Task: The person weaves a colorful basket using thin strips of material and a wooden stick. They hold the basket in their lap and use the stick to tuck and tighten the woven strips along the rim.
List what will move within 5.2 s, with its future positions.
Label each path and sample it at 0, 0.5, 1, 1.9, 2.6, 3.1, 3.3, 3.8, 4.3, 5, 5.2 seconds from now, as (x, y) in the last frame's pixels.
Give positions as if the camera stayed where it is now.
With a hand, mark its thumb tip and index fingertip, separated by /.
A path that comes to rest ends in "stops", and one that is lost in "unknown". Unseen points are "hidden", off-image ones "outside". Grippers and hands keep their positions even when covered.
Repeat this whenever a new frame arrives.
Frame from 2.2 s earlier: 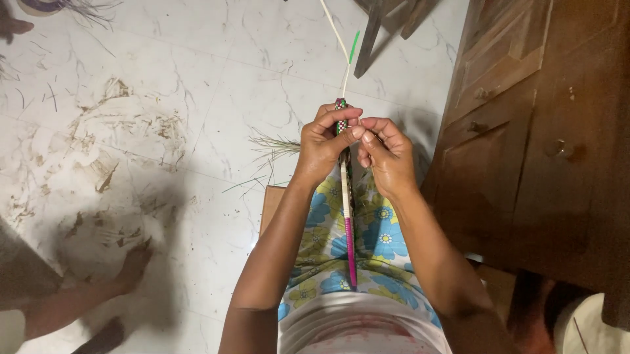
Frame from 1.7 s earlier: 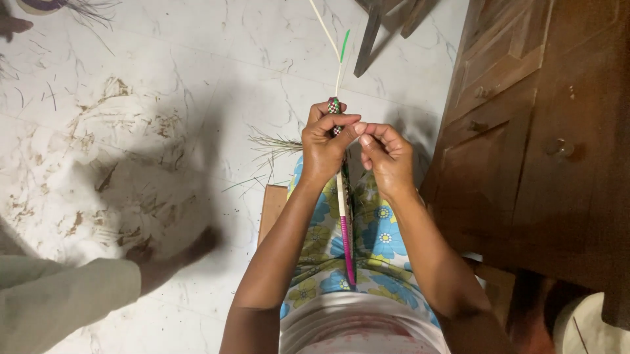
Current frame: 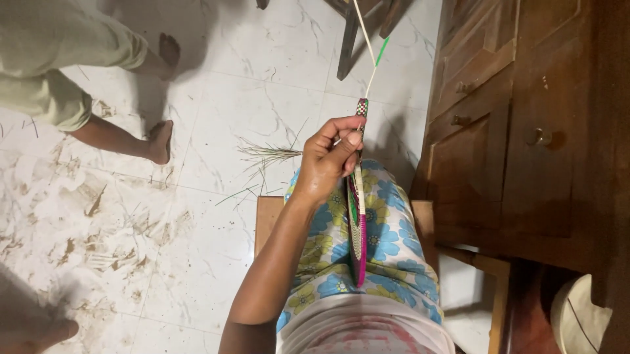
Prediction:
curved dark knife: hidden hidden hidden (336, 143) (330, 143) (328, 144) (326, 144) (323, 145) stops
left hand: (356, 134)/(361, 116) (354, 133)/(358, 116) (349, 136)/(352, 123) (361, 169)/(359, 153) (358, 168)/(353, 158) (359, 172)/(354, 154) (355, 172)/(350, 156) (352, 168)/(346, 160) (350, 172)/(347, 157) (353, 171)/(352, 162) (352, 173)/(347, 163)

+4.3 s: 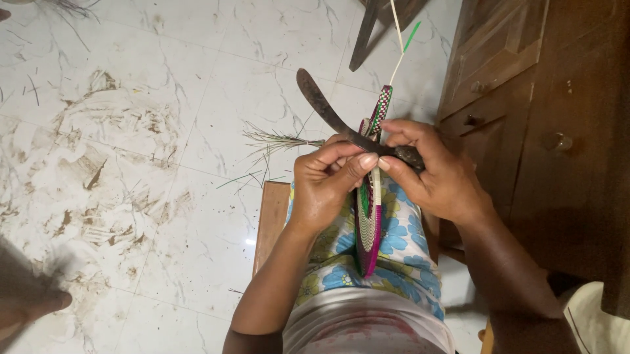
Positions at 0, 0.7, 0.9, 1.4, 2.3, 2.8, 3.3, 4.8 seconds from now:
curved dark knife: (346, 131) (343, 134) (344, 133) (343, 134) (367, 107) hidden hidden hidden
left hand: (372, 159)/(369, 145) (375, 159)/(373, 151) (374, 161)/(369, 151) (374, 160)/(367, 149) (368, 156)/(362, 140) (364, 157)/(359, 127) (356, 145)/(357, 151) unknown
right hand: (384, 159)/(387, 126) (380, 160)/(378, 133) (382, 158)/(376, 135) (381, 158)/(374, 137) (404, 141)/(397, 120) unknown

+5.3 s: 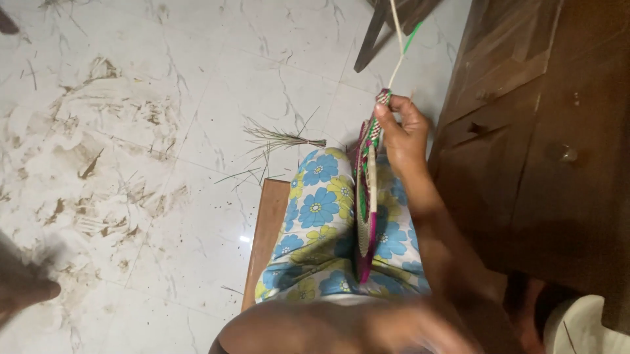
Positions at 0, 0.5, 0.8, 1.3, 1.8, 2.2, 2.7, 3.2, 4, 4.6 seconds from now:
colorful woven fan-shaped basket piece: (368, 191) (388, 215) (377, 223) (376, 229) (383, 229) (379, 234) (382, 246) (374, 230) stops
thin wooden stick: (436, 94) (420, 91) (406, 106) (403, 134) (386, 139) (365, 142) (376, 148) (359, 138) hidden hidden
left hand: outside (378, 94)/(383, 70) (358, 103)/(365, 96) (360, 113)/(356, 103) (363, 141)/(358, 101) (359, 149)/(351, 109) (368, 169)/(352, 120) (354, 144)/(344, 108) (356, 146)/(347, 111) (358, 148)/(348, 115)
right hand: (379, 106)/(382, 101) (385, 98)/(380, 94) (397, 115)/(377, 107) (399, 143)/(404, 128) (384, 149)/(386, 141) (369, 147)/(366, 139) (380, 162)/(381, 177) (360, 145)/(365, 161) (357, 151)/(365, 167) (360, 144)/(363, 157)

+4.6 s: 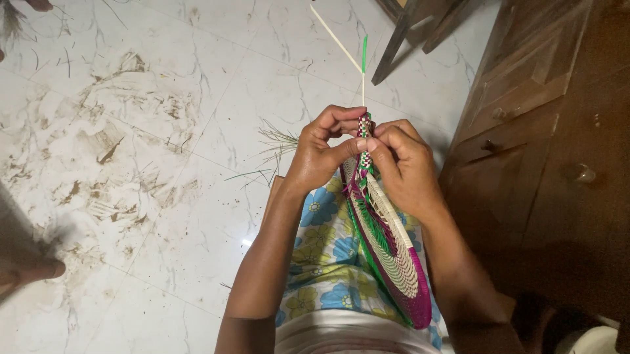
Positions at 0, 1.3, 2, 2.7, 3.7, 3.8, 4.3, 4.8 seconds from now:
left hand: (369, 145)/(363, 112) (344, 108)/(359, 102) (368, 108)/(367, 102) (370, 100)/(366, 103) (373, 103)/(365, 108) (374, 106)/(371, 108) (375, 121)/(374, 114) (373, 121)/(361, 104)
right hand: (372, 140)/(374, 154) (374, 134)/(378, 151) (371, 134)/(373, 152) (373, 141)/(381, 161) (375, 144)/(385, 163) (375, 144)/(385, 163) (381, 154)/(386, 177) (384, 141)/(379, 158)

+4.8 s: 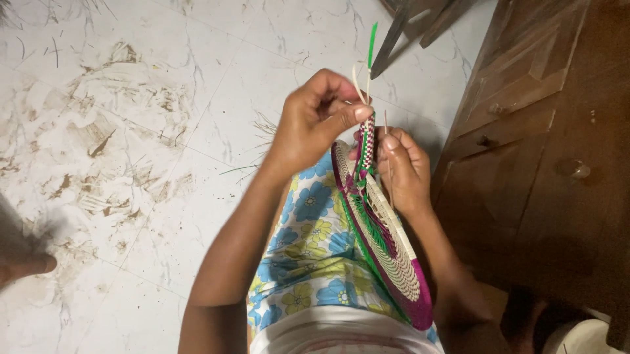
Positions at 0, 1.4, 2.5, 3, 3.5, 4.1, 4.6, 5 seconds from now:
colorful woven fan-shaped basket piece: (378, 223) (368, 223) (369, 226) (367, 227) (359, 227) (358, 242) (364, 249) (363, 246)
thin wooden stick: (388, 150) (356, 141) (350, 140) hidden hidden hidden hidden hidden
left hand: (369, 115)/(357, 97) (353, 138)/(344, 111) (346, 144)/(341, 118) (310, 115)/(334, 94) (332, 149)/(341, 149) (320, 168)/(337, 182) (328, 216)/(330, 212) (300, 207)/(339, 193)
right hand: (380, 135)/(375, 152) (363, 151)/(371, 171) (352, 149)/(362, 163) (347, 145)/(355, 158) (343, 143)/(354, 157) (346, 169)/(336, 161) (341, 182)/(342, 187) (353, 173)/(344, 172)

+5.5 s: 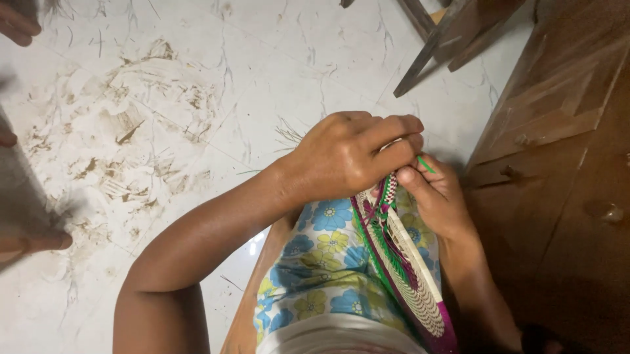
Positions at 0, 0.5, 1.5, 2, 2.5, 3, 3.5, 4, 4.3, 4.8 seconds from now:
colorful woven fan-shaped basket piece: (401, 252) (397, 249) (399, 251) (397, 253) (390, 253) (387, 254) (385, 252) (384, 257) (376, 257) (381, 251)
thin wooden stick: hidden hidden hidden hidden hidden hidden hidden (372, 163) (359, 163) (367, 151)
left hand: (406, 140)/(412, 143) (404, 151)/(415, 145) (405, 190)/(407, 180) (374, 155)/(375, 159) (364, 159)/(366, 160) (359, 158)/(352, 157) (343, 149)/(352, 159) (343, 153)/(351, 163) (339, 152)/(340, 161) (350, 147)/(350, 155)
right hand: (402, 170)/(395, 172) (397, 176)/(388, 173) (390, 174)/(380, 164) (391, 176)/(392, 186) (384, 182)/(386, 192) (377, 183)/(382, 194) (368, 185)/(373, 196) (373, 172)/(360, 186) (361, 165)/(354, 179) (371, 161)/(357, 174)

